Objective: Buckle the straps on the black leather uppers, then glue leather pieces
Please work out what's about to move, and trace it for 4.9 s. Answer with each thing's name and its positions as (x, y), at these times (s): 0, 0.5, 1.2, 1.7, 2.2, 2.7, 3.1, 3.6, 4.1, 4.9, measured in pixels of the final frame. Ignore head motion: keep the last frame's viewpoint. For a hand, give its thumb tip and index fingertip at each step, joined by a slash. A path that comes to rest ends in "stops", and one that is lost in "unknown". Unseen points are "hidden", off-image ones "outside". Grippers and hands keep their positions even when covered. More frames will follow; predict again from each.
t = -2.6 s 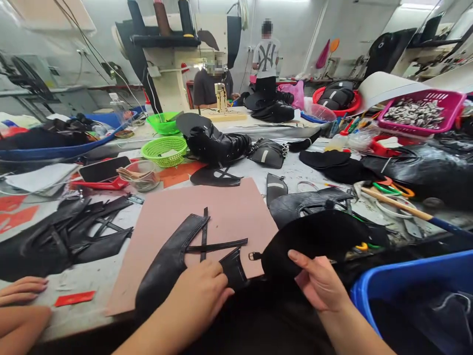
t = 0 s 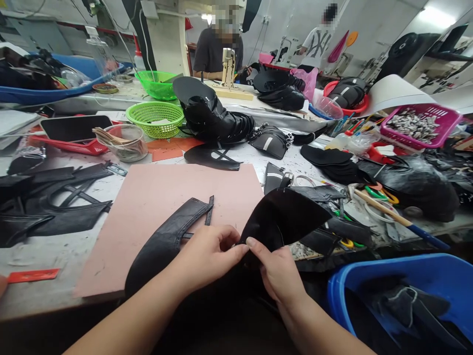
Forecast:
black leather upper with crossed straps: (163, 244) (162, 242) (165, 233) (171, 218) (183, 195) (203, 193) (198, 211) (201, 215) stops
black leather heel piece with buckles: (279, 221) (277, 220) (267, 211) (289, 226) (261, 241) (219, 263) (205, 277) (206, 281) (206, 279) (215, 266)
left hand: (243, 247)/(241, 252) (244, 233)/(240, 242) (245, 230)/(238, 234) (249, 232)/(232, 247) unknown
right hand: (248, 238)/(248, 229) (244, 244)/(245, 220) (244, 244)/(242, 218) (236, 261)/(233, 247) (246, 218)/(234, 220) (224, 219)/(224, 219) (223, 252)/(210, 267) (222, 251)/(210, 256) (225, 254)/(212, 258) (221, 270)/(230, 269)

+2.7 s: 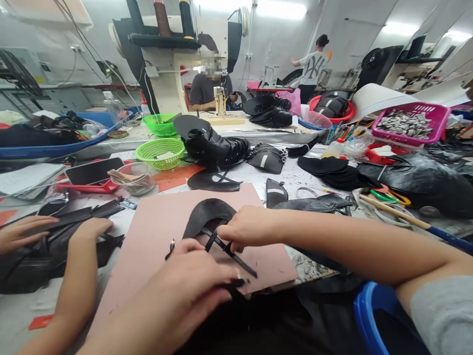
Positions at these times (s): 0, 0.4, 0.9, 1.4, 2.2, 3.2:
black leather upper with crossed straps: (208, 221) (204, 241) (207, 244) (210, 241) (207, 243) (223, 264)
black leather heel piece with buckles: (228, 292) (215, 308) (217, 312) (217, 310) (225, 295) (251, 318)
left hand: (223, 291)/(240, 290) (206, 292)/(200, 294) (207, 302)/(197, 304) (208, 297)/(210, 289) (216, 286)/(215, 298) (242, 330)/(240, 311)
right hand: (231, 244)/(231, 243) (231, 281)/(219, 297) (231, 279)/(218, 285) (233, 281)/(220, 287) (231, 300)/(240, 298) (255, 328)/(251, 318)

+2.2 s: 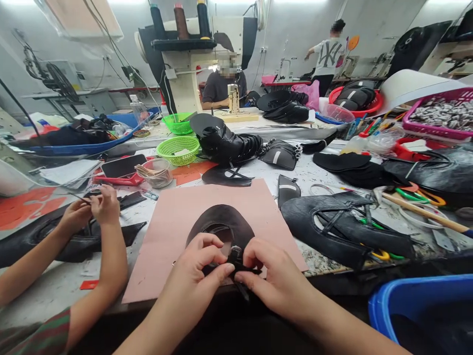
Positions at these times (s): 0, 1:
black leather upper with crossed straps: (220, 227) (234, 242)
black leather heel piece with buckles: (235, 271) (258, 287)
left hand: (227, 263)/(226, 273) (250, 295)/(248, 282)
right hand: (240, 276)/(248, 274) (260, 294)/(257, 284)

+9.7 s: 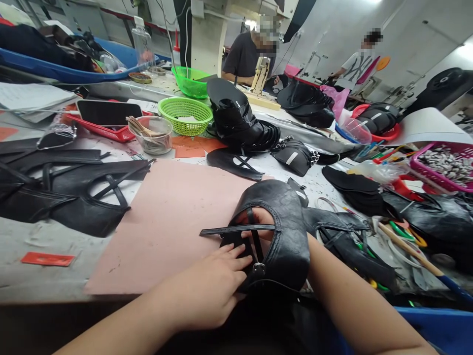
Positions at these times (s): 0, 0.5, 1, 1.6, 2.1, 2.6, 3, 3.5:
black leather upper with crossed straps: (275, 227) (272, 225) (264, 231) (253, 221) (225, 230) (216, 228) (212, 230) (217, 233)
black leather heel piece with buckles: (240, 258) (242, 275) (237, 272) (234, 276) hidden hidden hidden hidden
left hand: (245, 295)/(265, 283) (229, 313)/(249, 257) (233, 304)/(242, 253) (239, 301)/(251, 246) (255, 278)/(261, 281) (219, 250)/(227, 235) (220, 255)/(215, 223) (232, 270)/(232, 257)
right hand: (241, 231)/(234, 224) (240, 220)/(237, 219) (254, 264)/(242, 248) (254, 284)/(238, 268) (264, 230)/(264, 253) (241, 223)/(250, 246) (231, 291)/(236, 271) (233, 307)/(227, 280)

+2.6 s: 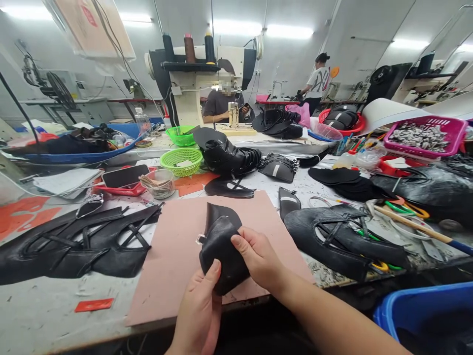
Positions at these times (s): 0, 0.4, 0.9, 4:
black leather upper with crossed straps: (223, 247) (220, 248) (224, 251) (322, 224)
black leather upper with crossed straps: (115, 245) (115, 245) (115, 245) outside
left hand: (221, 256)/(227, 246) (223, 261)/(218, 240) (234, 271)/(236, 263) outside
right hand: (231, 233)/(245, 250) (234, 283)/(239, 272) (236, 294)/(232, 279) (275, 275)/(269, 267)

